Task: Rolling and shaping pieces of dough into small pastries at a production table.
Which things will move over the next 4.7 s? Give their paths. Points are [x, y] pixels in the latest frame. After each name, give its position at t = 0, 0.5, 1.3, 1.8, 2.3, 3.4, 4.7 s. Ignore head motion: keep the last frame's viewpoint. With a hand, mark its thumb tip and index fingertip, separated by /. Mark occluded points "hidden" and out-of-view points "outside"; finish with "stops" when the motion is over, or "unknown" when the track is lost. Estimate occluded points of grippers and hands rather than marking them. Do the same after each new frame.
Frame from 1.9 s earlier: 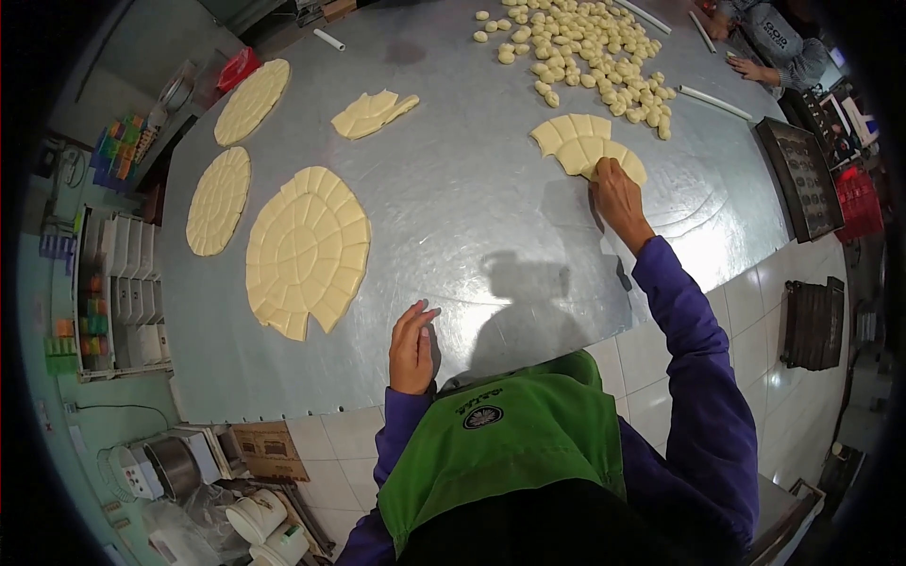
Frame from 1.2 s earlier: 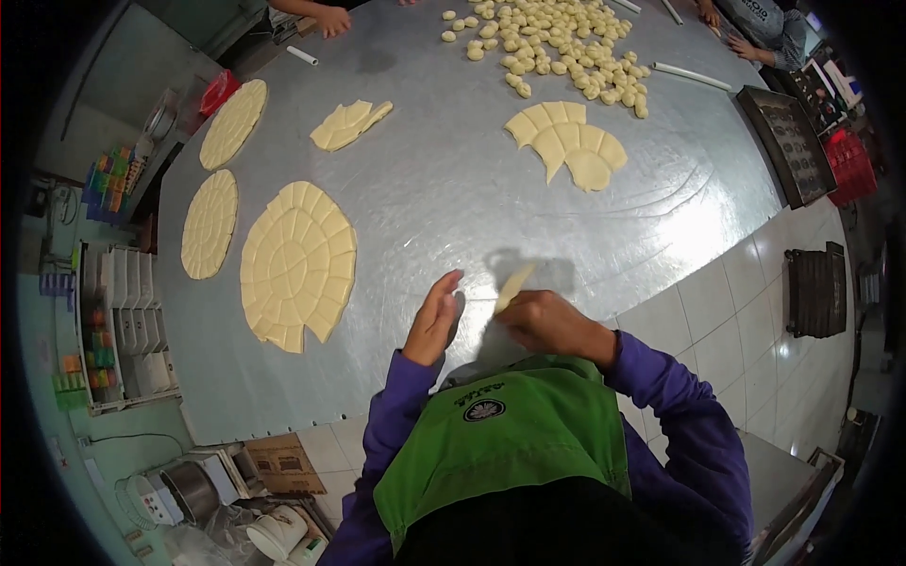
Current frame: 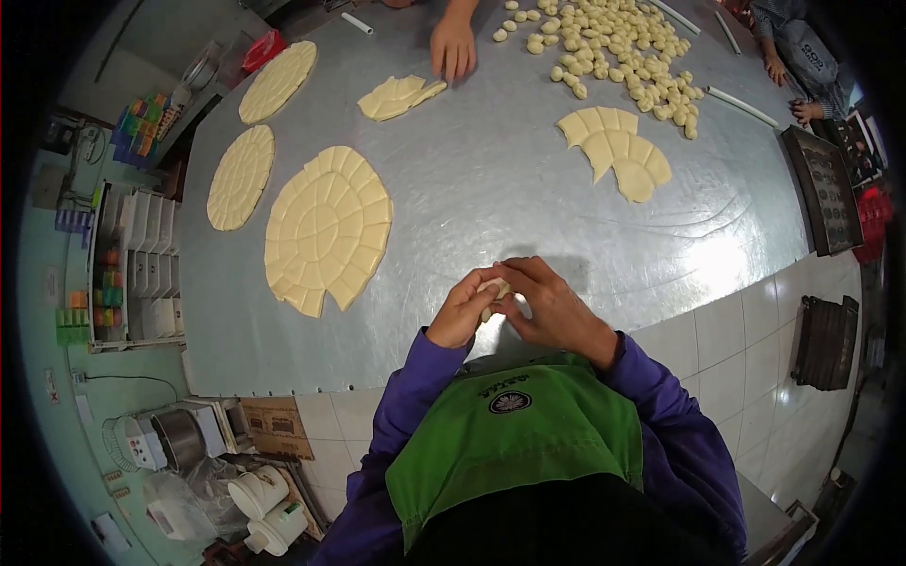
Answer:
pale dough piece: [494, 291] [549, 296] [619, 273] [541, 303] hidden hidden hidden
pale dough piece: hidden hidden hidden hidden [664, 167] [551, 304] hidden
left hand: [492, 283]/[502, 271] [478, 306]/[477, 317] [433, 334]/[421, 304] [528, 320]/[536, 290] [455, 307]/[449, 285] [553, 334]/[536, 246] [478, 285]/[470, 249]
right hand: [507, 302]/[498, 275] [556, 289]/[560, 290] [604, 269]/[618, 245] [564, 275]/[537, 277] [668, 147]/[680, 143] [568, 319]/[573, 275] [577, 269]/[581, 239]

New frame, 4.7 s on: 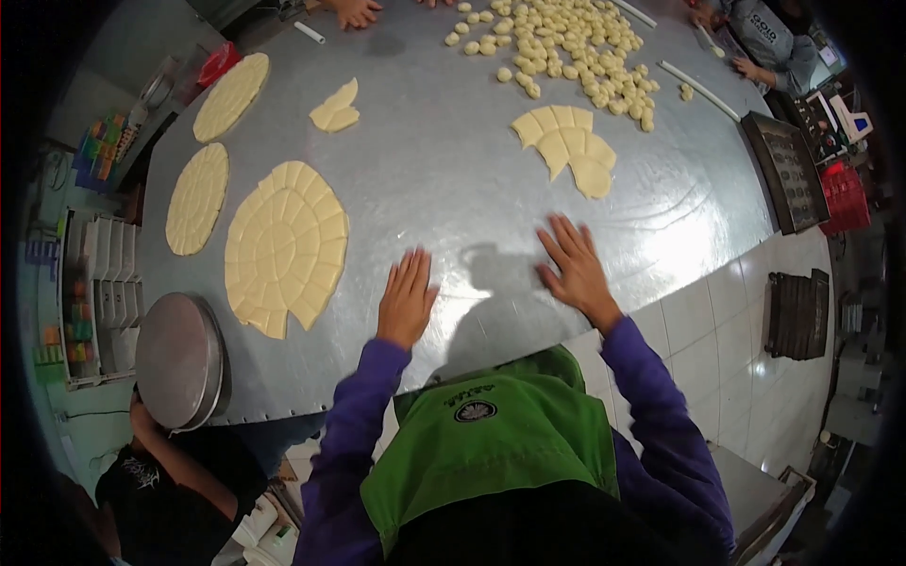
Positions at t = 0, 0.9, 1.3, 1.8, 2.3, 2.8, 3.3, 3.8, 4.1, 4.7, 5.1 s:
pale dough piece: hidden [505, 310] [640, 122] hidden hidden hidden hidden hidden hidden hidden hidden
pale dough piece: hidden hidden [588, 178] [598, 172] [574, 290] [490, 292] [486, 303] [648, 265] [614, 272] [545, 286] [510, 293]
left hand: [438, 295]/[427, 259] [468, 318]/[472, 287] [443, 303]/[442, 280] [408, 317]/[407, 301] [463, 307]/[455, 275] [497, 313]/[488, 294] [485, 298]/[489, 308] [396, 367]/[408, 388] [412, 294]/[412, 277] [440, 326]/[429, 294] [511, 312]/[516, 269]
right hand: [537, 270]/[538, 240] [518, 275]/[489, 272] [658, 130]/[629, 129] [610, 157]/[608, 166] [573, 299]/[572, 284] [512, 302]/[495, 263] [490, 319]/[499, 304] [635, 266]/[640, 293] [558, 255]/[560, 240] [499, 288]/[499, 255] [526, 263]/[505, 266]

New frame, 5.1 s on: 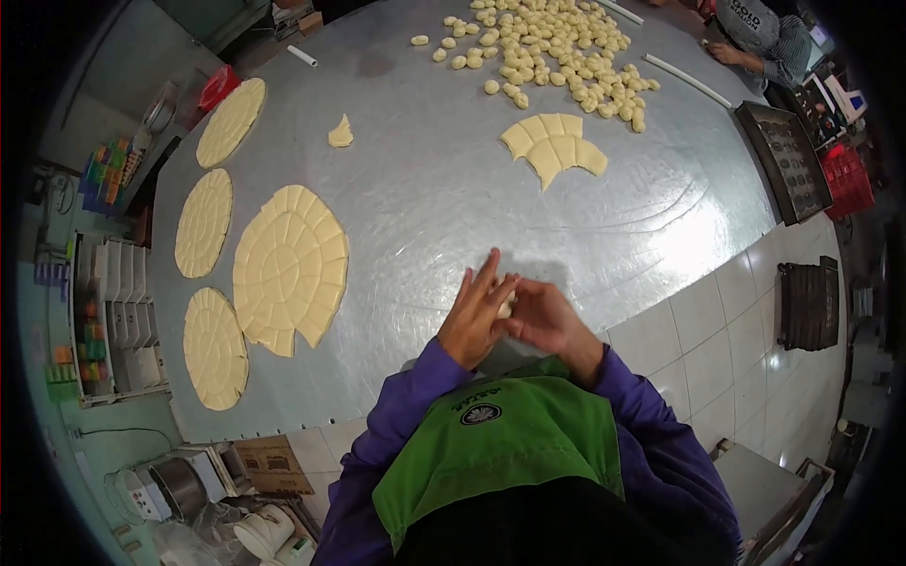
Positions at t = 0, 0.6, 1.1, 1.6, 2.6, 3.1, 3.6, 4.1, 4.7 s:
pale dough piece: [593, 160] [584, 154] [669, 239] [492, 322] [562, 294] [550, 305] [538, 315] hidden hidden
left hand: [510, 323]/[512, 282] [435, 329]/[431, 309] [438, 324]/[439, 305] [493, 341]/[490, 293] [421, 343]/[422, 321] [416, 352]/[407, 318] [442, 332]/[447, 308] [442, 312]/[434, 284] [411, 322]/[402, 300]
right hand: [522, 275]/[501, 279] [575, 163]/[593, 150] [677, 244]/[680, 235] [500, 329]/[493, 305] [563, 311]/[568, 281] [556, 293]/[557, 263] [546, 296]/[529, 286] [597, 131]/[607, 128] [570, 147]/[578, 143]

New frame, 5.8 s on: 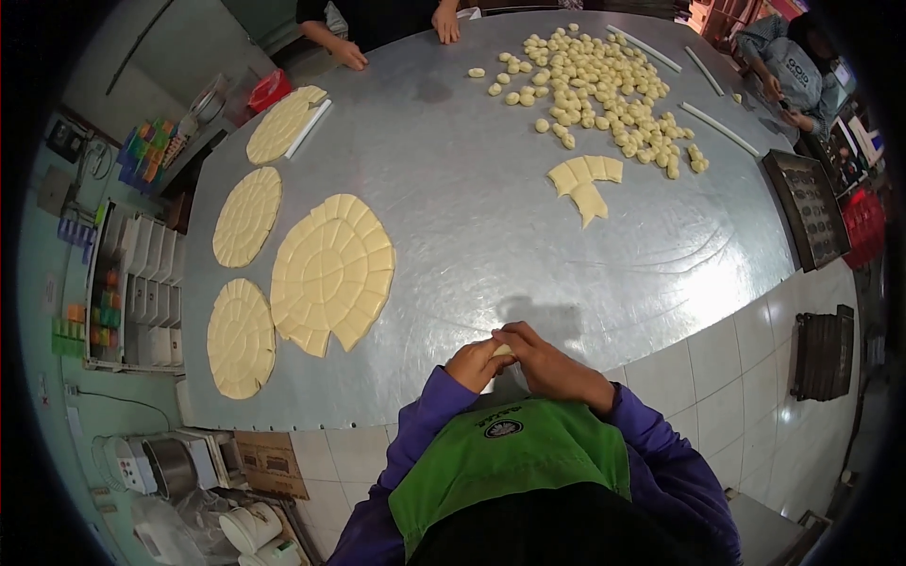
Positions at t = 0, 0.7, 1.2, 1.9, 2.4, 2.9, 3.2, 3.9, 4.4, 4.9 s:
pale dough piece: [503, 350] [658, 290] [610, 322] [552, 356] hidden hidden hidden hidden hidden hidden
pale dough piece: [589, 204] [589, 204] [589, 204] [589, 204] [587, 202] [595, 199] [513, 344] [497, 333] [626, 285] hidden
left hand: [509, 359]/[508, 347] [460, 363]/[469, 378] [506, 354]/[515, 328] [516, 351]/[527, 322] [476, 336]/[464, 302] [461, 336]/[450, 309] [521, 363]/[504, 304] [517, 340]/[513, 329] [458, 375]/[471, 391] [503, 364]/[500, 325]
right hand: [512, 369]/[498, 336] [590, 333]/[581, 341] [550, 333]/[552, 301] [563, 332]/[547, 323] [596, 193]/[613, 191] [597, 199]/[601, 191] [522, 343]/[516, 319] [516, 342]/[503, 311] [613, 302]/[603, 313] [530, 343]/[529, 309]

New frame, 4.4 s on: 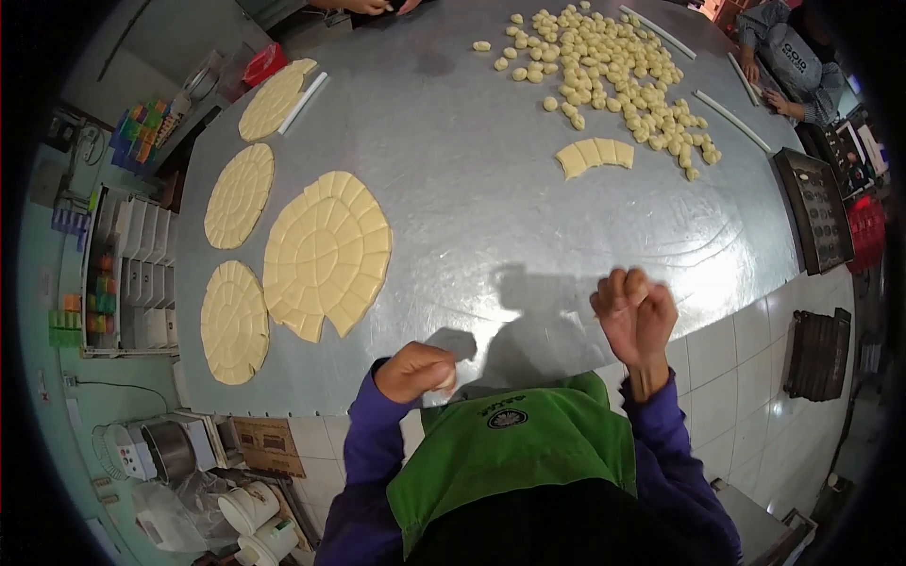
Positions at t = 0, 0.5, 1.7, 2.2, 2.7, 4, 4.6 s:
pale dough piece: hidden hidden hidden hidden hidden [650, 166] [511, 321]
left hand: [455, 369]/[468, 384] [500, 351]/[498, 311] [345, 169]/[363, 146] [103, 105]/[108, 81] unknown
right hand: [620, 299]/[609, 310] [529, 331]/[528, 296] [750, 164]/[714, 133] unknown

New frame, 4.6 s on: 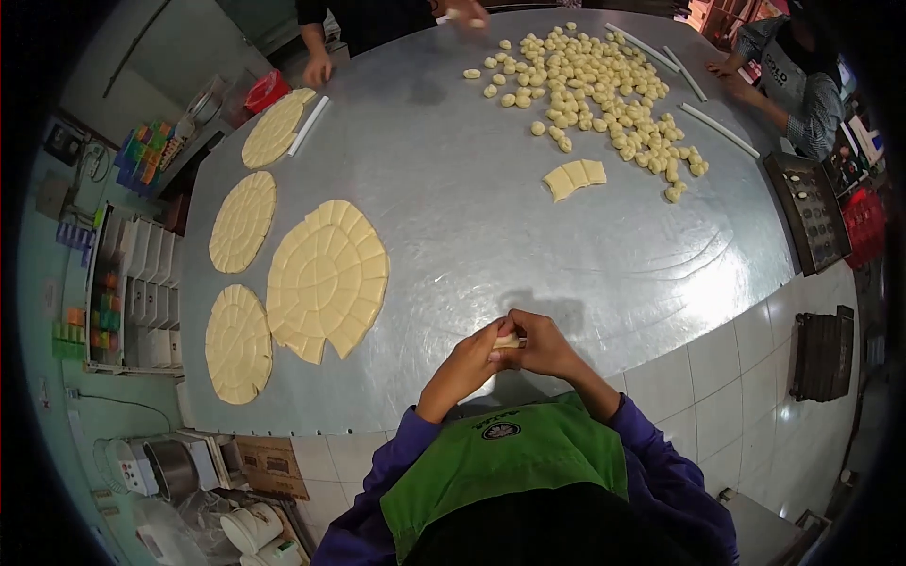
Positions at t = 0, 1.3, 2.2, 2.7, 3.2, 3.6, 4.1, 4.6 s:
pale dough piece: [507, 341] hidden [629, 183] hidden hidden hidden hidden hidden
pale dough piece: hidden hidden [594, 172] [591, 173] [509, 335] [493, 355] [487, 353] [512, 328]
left hand: [507, 354]/[504, 315] [474, 328]/[463, 301] [503, 327]/[498, 296] [456, 347]/[457, 331] [512, 352]/[500, 301] [492, 368]/[496, 346] [492, 354]/[499, 365] [446, 332]/[436, 305]
right hand: [497, 356]/[501, 331] [507, 336]/[509, 300] [637, 203]/[618, 195] [591, 178]/[600, 167] [515, 345]/[516, 315] [500, 365]/[492, 345] [496, 370]/[498, 365] [575, 300]/[583, 272]

